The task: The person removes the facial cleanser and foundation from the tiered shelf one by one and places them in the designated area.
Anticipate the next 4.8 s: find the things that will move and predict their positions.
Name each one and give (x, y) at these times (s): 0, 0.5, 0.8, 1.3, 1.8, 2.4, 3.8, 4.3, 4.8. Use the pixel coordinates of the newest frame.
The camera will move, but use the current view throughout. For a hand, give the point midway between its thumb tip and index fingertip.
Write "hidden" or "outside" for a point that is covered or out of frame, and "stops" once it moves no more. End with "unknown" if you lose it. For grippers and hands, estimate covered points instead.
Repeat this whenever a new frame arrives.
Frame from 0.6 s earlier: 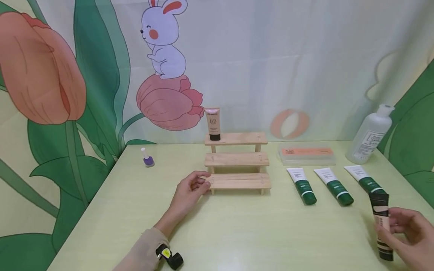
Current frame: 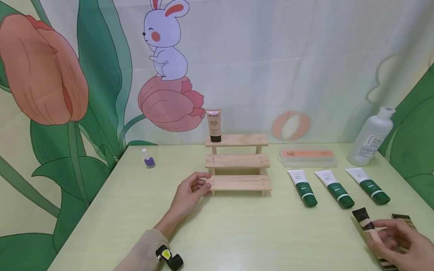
black and beige foundation tube: (372, 237) (370, 238) (373, 236) (361, 228) stops
pink BB cream tube with black cap: (214, 126) (214, 126) (214, 126) (214, 126) (214, 126) (214, 126) (215, 126) (219, 125) (236, 123)
right hand: (360, 224) (357, 225) (367, 215) (376, 186) (321, 146) (269, 126) (215, 122) (218, 122) (232, 120)

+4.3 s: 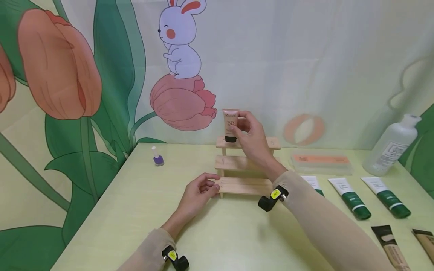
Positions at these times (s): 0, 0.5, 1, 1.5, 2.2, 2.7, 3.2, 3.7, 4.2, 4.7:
pink BB cream tube with black cap: (231, 126) (248, 125) (269, 127) (290, 130) (339, 147) (355, 176) (358, 199) (355, 223) (343, 239) hidden
right hand: (230, 122) (245, 121) (265, 123) (285, 126) (332, 141) (346, 168) (347, 185) (344, 204) (329, 213) unknown

